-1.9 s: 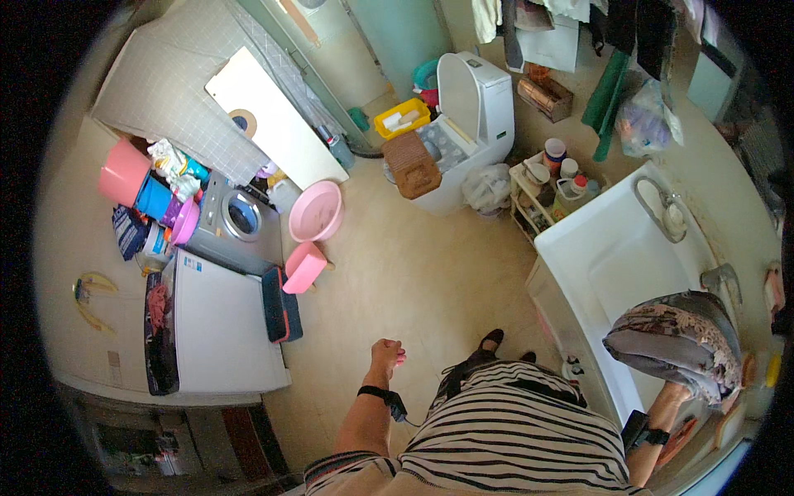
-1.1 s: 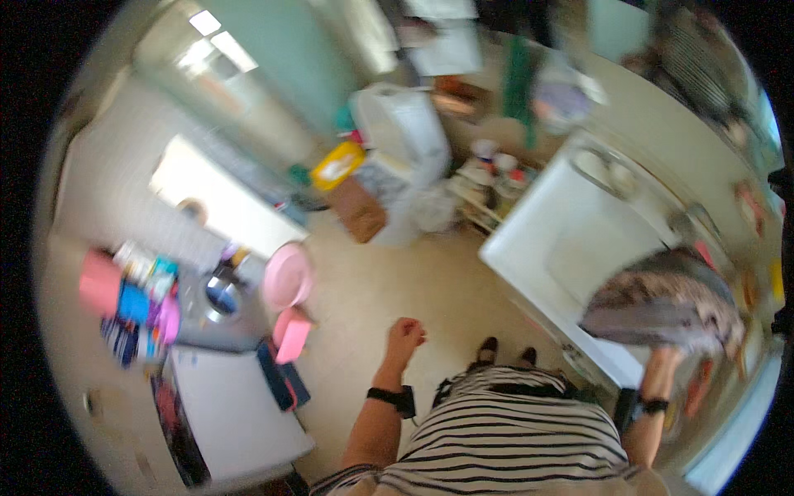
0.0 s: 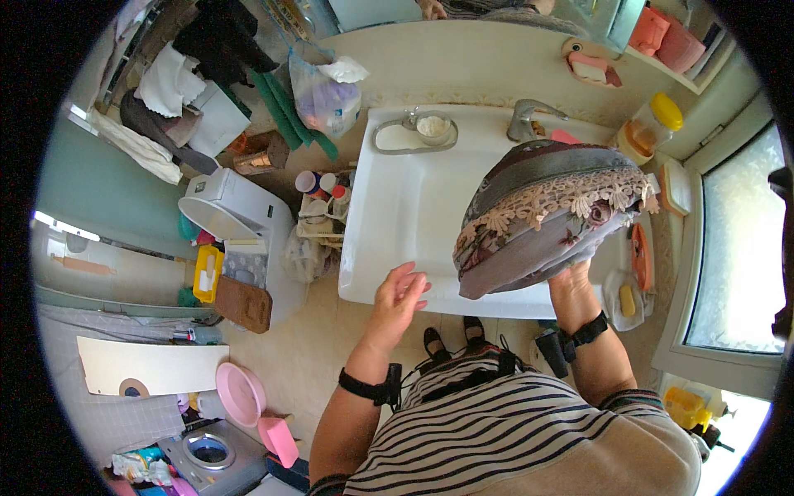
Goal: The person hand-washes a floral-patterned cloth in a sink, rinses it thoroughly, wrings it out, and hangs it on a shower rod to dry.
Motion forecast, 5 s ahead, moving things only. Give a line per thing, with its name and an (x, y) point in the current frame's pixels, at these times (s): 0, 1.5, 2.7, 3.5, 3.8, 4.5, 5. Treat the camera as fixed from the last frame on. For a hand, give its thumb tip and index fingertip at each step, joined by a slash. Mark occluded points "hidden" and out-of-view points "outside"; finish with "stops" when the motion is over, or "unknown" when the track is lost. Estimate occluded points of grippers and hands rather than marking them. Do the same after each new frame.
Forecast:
floral cloth with lace trim: (552, 213) (486, 192) (482, 221) (516, 188) (522, 187) (494, 220) (491, 232)
left hand: (418, 276)/(416, 267) (431, 223)/(461, 202) (432, 224)/(463, 205) (393, 198)/(419, 204) (436, 170)/(460, 176) (428, 207)/(463, 196) (429, 218)/(463, 209)
right hand: (593, 214)/(566, 198) (500, 225)/(489, 215) (563, 185)/(511, 192) (590, 220)/(563, 195) (588, 204)/(562, 183) (565, 201)/(526, 193) (548, 200)/(513, 202)

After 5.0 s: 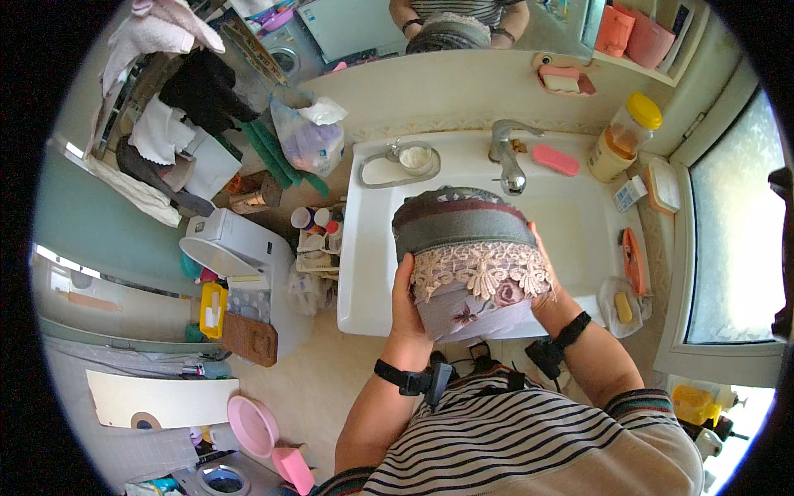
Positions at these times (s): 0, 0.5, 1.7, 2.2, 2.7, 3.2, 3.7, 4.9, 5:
floral cloth with lace trim: (471, 260) (471, 256) (481, 246) (490, 240) (478, 244) (478, 233) (484, 223) (459, 225) (450, 224)
left hand: (408, 255)/(442, 242) (408, 249)/(449, 233) (420, 233)/(456, 224) (452, 238)/(447, 241) (416, 243)/(461, 237) (413, 235)/(454, 230) (424, 223)/(457, 224) (432, 272)/(420, 225) (401, 254)/(415, 226)
right hand: (528, 221)/(494, 227) (523, 221)/(490, 218) (547, 247)/(514, 246) unknown

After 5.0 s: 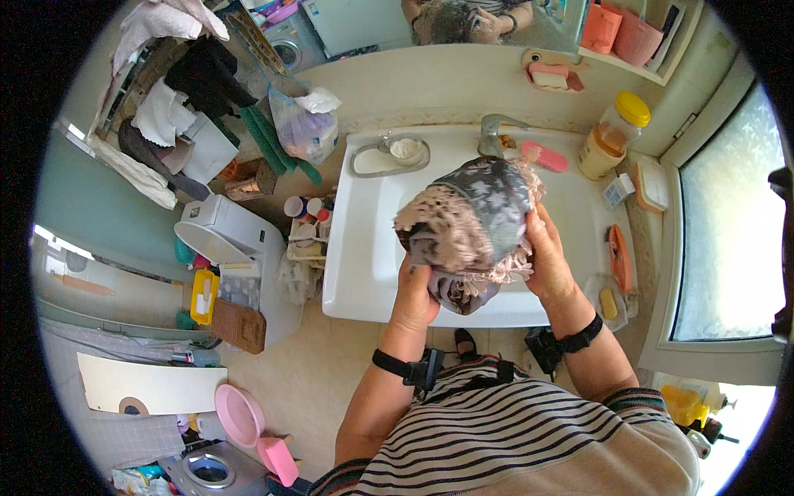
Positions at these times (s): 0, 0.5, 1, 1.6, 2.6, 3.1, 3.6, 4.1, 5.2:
floral cloth with lace trim: (471, 229) (458, 226) (451, 197) (424, 184) (313, 197) (251, 257) (269, 434) outside outside
left hand: (422, 257)/(432, 229) (396, 235)/(406, 213) (350, 193)/(357, 170) (304, 124)/(320, 110) (161, 188)/(175, 154) (140, 377)/(119, 361) outside outside outside
right hand: (530, 211)/(512, 197) (535, 252)/(521, 202) (564, 229)/(544, 215) (550, 231)/(522, 219) (511, 189)/(490, 190) (462, 168)/(437, 179) (369, 229)/(360, 250) (277, 361)/(277, 382) (235, 394)/(235, 402)

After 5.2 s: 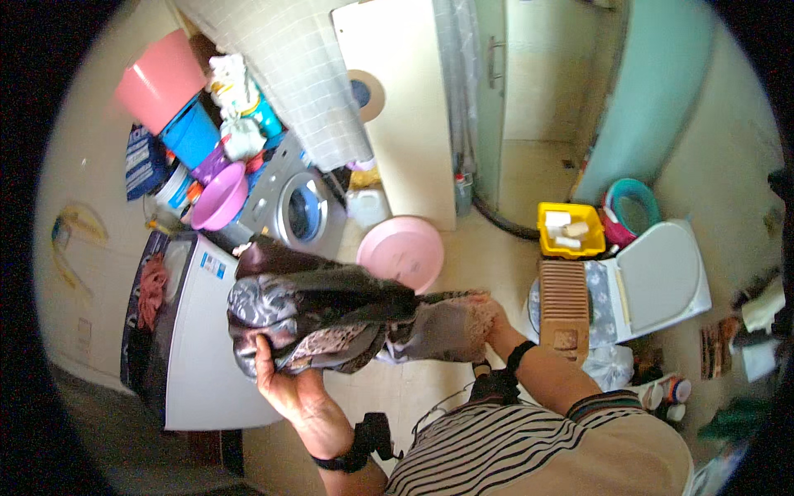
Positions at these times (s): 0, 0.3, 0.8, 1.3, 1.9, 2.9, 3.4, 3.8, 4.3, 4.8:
floral cloth with lace trim: (347, 316) (329, 296) (272, 312) (250, 307) (201, 335) (196, 402) (187, 368) (189, 363) (183, 335) (180, 326)
left hand: (254, 338)/(259, 314) (240, 330)/(242, 308) (189, 352)/(191, 326) (180, 342)/(181, 308) (172, 379)/(171, 350) (199, 426)/(176, 391) (201, 417)/(180, 375) (169, 395)/(183, 364) (196, 376)/(194, 344) (186, 366)/(180, 333)
right hand: (476, 296)/(461, 295) (465, 265)/(451, 267) (404, 238)/(386, 245) (379, 243)/(367, 248) (347, 274)/(352, 261) (178, 383)/(182, 353) (176, 375)/(173, 329) (180, 370)/(173, 329) (200, 350)/(197, 309) (194, 330)/(195, 282)

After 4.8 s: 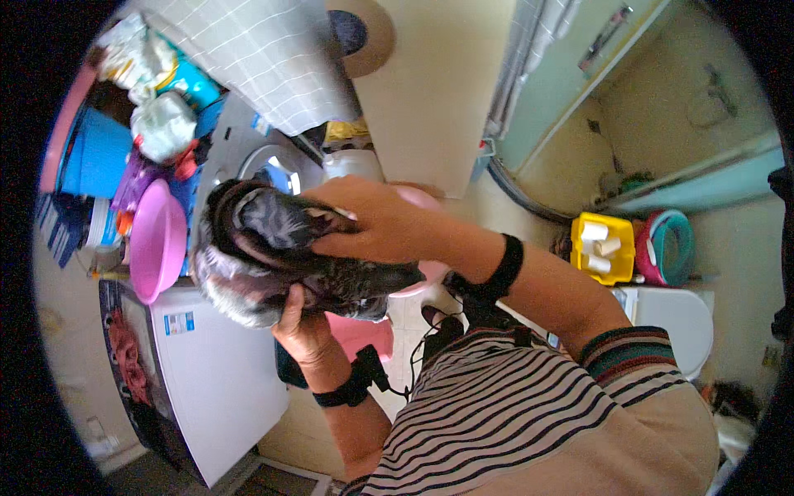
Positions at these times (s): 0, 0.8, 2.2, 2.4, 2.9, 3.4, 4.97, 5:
floral cloth with lace trim: (285, 254) (305, 210) (567, 2) (603, 10) (665, 31) (653, 27) (657, 67) (657, 67)
left hand: (298, 288)/(269, 260) (310, 254)/(271, 231) (573, 53)/(557, 37) (610, 52)/(595, 31) (666, 55)/(658, 36) (674, 61)/(658, 38) (650, 46)/(642, 37) (651, 44)/(643, 35)
right hand: (321, 252)/(300, 208) (361, 209)/(375, 147) (595, 38)/(608, 21) (625, 35)/(630, 22) (675, 38)/(676, 26) (654, 31)/(659, 36) (677, 63)/(673, 62) (678, 64)/(674, 62)

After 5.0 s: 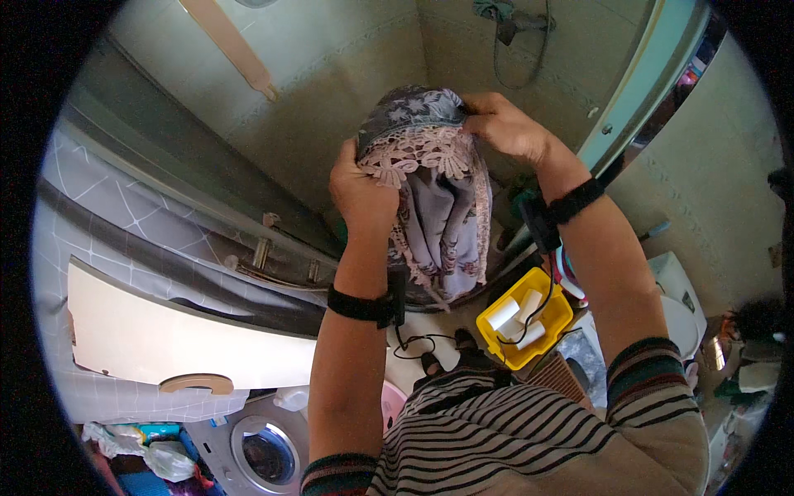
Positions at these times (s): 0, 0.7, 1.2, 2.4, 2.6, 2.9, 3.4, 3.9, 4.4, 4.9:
floral cloth with lace trim: (428, 182) (391, 156) (397, 168) (398, 201) (397, 191) (399, 188) (402, 195) (377, 196) (376, 162) (348, 160)
left hand: (391, 152)/(373, 139) (330, 98)/(322, 81) (315, 118)/(307, 103) (318, 147)/(293, 137) (310, 154)/(288, 145) (324, 149)/(302, 136) (330, 133)/(331, 114) (304, 156)/(315, 143) (261, 307)/(250, 299) (259, 276)/(246, 273)
right hand: (460, 123)/(453, 114) (439, 161)/(433, 119) (458, 161)/(454, 155) (457, 219)/(440, 178) (484, 183)/(458, 149) (493, 153)/(442, 169) (477, 150)/(427, 177) (389, 176)/(366, 157) (379, 129)/(358, 118) (336, 110)/(321, 112)

